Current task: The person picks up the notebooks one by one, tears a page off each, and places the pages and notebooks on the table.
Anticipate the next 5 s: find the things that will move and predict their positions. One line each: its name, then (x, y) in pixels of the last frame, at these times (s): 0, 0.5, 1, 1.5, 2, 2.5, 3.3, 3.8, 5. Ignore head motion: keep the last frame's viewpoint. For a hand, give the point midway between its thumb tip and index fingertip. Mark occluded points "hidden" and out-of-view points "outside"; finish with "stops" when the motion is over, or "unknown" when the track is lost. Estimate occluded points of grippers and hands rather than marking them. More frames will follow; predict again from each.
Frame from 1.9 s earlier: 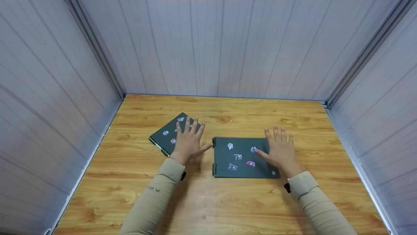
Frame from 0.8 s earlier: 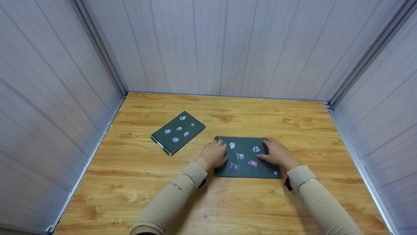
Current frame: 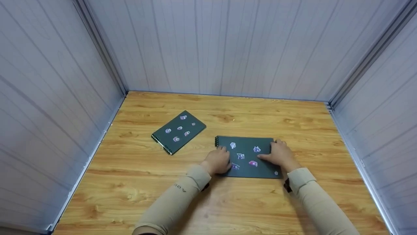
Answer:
large green spiral notebook with stickers: (248, 157) (248, 157) (248, 155) (250, 152) (249, 147) (248, 149) (243, 152) (236, 152) (242, 157)
white notebook page: hidden hidden hidden hidden (258, 164) (258, 164) (258, 164) (251, 156) hidden
left hand: (226, 159) (227, 159) (228, 158) (234, 157) (251, 160) (245, 152) (228, 142) (205, 123) (180, 156)
right hand: (263, 149) (266, 149) (273, 144) (271, 136) (269, 129) (265, 126) (245, 149) (248, 154) unknown

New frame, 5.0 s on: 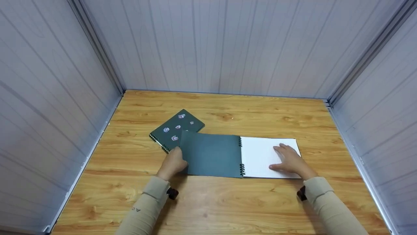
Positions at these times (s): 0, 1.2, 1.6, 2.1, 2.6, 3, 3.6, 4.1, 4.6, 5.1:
left hand: (179, 155) (231, 150) (234, 150) stops

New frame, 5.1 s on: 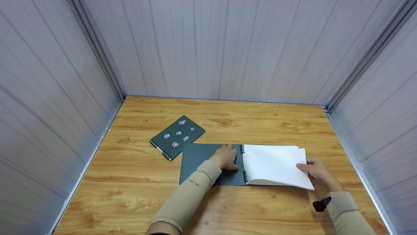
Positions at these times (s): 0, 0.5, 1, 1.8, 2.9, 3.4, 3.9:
white notebook page: (277, 165) (276, 169) (278, 171) (283, 176) (296, 150) (286, 125) (273, 123)
right hand: (296, 166) (297, 173) (299, 172) (308, 174) (324, 147) (311, 121) (295, 117)

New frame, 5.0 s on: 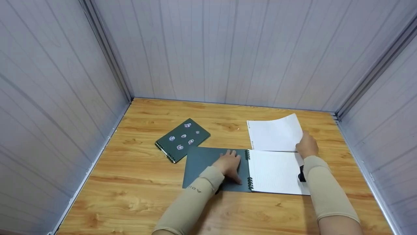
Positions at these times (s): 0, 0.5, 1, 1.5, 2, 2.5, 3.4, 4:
right hand: (299, 137) (293, 142) (291, 138) (287, 149) (285, 162) stops

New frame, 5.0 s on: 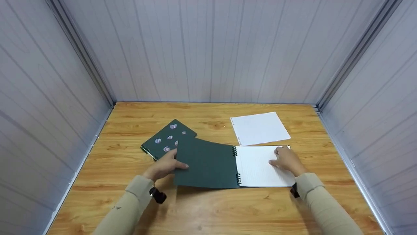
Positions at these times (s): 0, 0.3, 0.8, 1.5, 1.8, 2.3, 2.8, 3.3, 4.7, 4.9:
large green spiral notebook with stickers: (237, 166) (238, 163) (251, 164) (263, 162) (266, 159) (271, 165) (269, 167) (266, 166) (272, 167) (272, 167)
small green spiral notebook with stickers: (168, 140) (168, 140) (168, 140) (168, 140) (168, 140) (168, 140) (168, 140) (168, 141) (181, 156) (185, 160)
left hand: (186, 156) (185, 151) (219, 153) (248, 166) (255, 175) (257, 182) (237, 171) (183, 150) (180, 168) (185, 173)
right hand: (271, 157) (271, 157) (271, 157) (279, 141) (289, 130) (294, 150) (295, 160) (270, 158) (239, 145) (228, 147)

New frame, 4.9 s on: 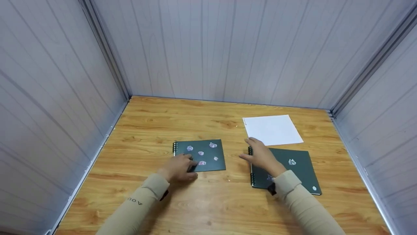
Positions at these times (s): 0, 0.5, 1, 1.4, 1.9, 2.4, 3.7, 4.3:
small green spiral notebook with stickers: (199, 155) (207, 163) (208, 164) (208, 163) (208, 163) (208, 163) (212, 158) (208, 162)
left hand: (196, 169) (203, 176) (202, 166) (203, 163) (204, 164) (203, 164) (206, 158) (188, 149)
right hand: (241, 146) (220, 156) (217, 161) (219, 159) (226, 153) (226, 152) (227, 137) (216, 162)

